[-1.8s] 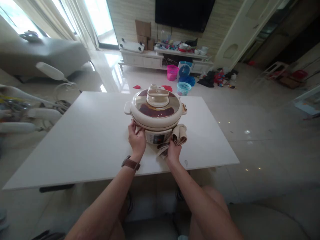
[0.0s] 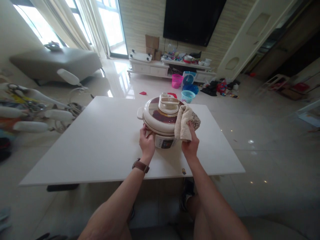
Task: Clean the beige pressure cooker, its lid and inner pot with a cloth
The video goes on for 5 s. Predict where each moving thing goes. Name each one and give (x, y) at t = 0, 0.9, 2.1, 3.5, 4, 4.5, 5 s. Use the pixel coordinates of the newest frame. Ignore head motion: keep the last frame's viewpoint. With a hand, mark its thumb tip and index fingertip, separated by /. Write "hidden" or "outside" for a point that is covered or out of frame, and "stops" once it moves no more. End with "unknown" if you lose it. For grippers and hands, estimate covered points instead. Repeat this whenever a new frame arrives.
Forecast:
beige pressure cooker: (163, 121) (163, 121) (163, 121) (163, 121) (163, 121) (166, 122) (173, 122)
beige patterned cloth: (186, 123) (188, 129) (189, 140) (177, 159) (166, 160) (174, 154) (163, 149)
left hand: (152, 133)/(147, 124) (151, 135)/(148, 125) (153, 133)/(147, 124) (172, 154)/(171, 147) (167, 166)/(169, 158) (174, 159)/(174, 154) (163, 154)/(163, 151)
right hand: (184, 135)/(186, 122) (183, 139)/(184, 132) (188, 140)/(189, 139) unknown

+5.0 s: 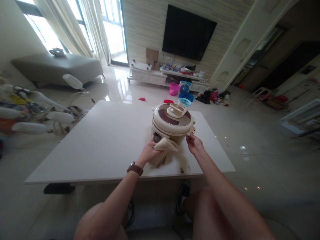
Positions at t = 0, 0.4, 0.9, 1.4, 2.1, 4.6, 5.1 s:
beige patterned cloth: (164, 149) (172, 154) (156, 146) (127, 130) (153, 117) (155, 144) (155, 138)
left hand: (164, 153)/(163, 150) (171, 157)/(171, 155) (155, 147)/(155, 144) (122, 127)/(118, 125) (162, 128)/(158, 114) (158, 139)/(161, 137) (162, 137)/(160, 133)
right hand: (189, 131)/(191, 133) (193, 128)/(193, 129) (175, 134)/(176, 136) (184, 134)/(183, 138) (183, 133)/(181, 137) (173, 131)/(173, 136) (174, 131)/(174, 136)

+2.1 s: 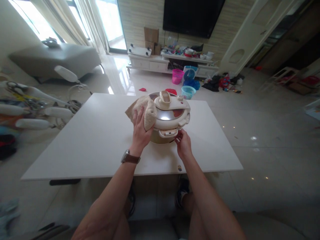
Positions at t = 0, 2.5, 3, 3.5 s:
beige patterned cloth: (142, 111) (150, 141) (148, 135) (141, 130)
left hand: (154, 124)/(149, 108) (153, 135)/(157, 132) (155, 133)/(155, 129) (143, 125)/(142, 121)
right hand: (180, 129)/(178, 133) (168, 127)/(169, 132) stops

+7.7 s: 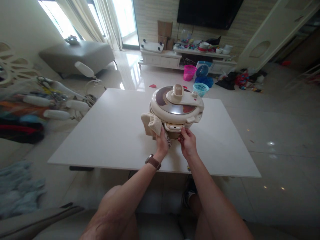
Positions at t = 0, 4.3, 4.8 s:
beige patterned cloth: (154, 127) hidden (162, 139)

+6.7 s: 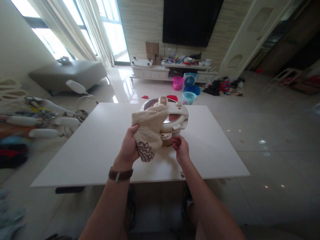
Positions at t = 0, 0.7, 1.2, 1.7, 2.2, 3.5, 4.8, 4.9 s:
beige patterned cloth: (149, 131) (163, 152) (208, 124) (167, 117) (177, 115) (176, 122) (190, 135) (189, 136)
left hand: (136, 124)/(145, 122) (152, 136)/(159, 139) (151, 147)/(157, 149) (158, 156)/(163, 156) (157, 155)/(161, 155) (161, 157)/(166, 156) (152, 139)/(154, 139) (152, 139)/(154, 139)
right hand: (179, 133)/(175, 139) (174, 156)/(171, 153) (197, 132)/(200, 131) (161, 132)/(165, 115) (169, 126)/(177, 111) (176, 136)/(174, 124) (184, 136)/(189, 130) (183, 136)/(189, 131)

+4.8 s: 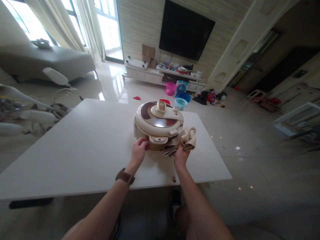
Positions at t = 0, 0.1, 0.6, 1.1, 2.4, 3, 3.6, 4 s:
beige patterned cloth: (183, 141) (182, 141) (182, 141) (180, 131) (159, 135) (179, 141) (176, 145) (168, 151)
right hand: (179, 141)/(183, 136) (178, 141)/(183, 137) (182, 137)/(183, 136) (180, 140)/(181, 132) (160, 144)/(153, 139) (174, 142)/(178, 137) (173, 143)/(175, 139) (167, 147)/(169, 144)

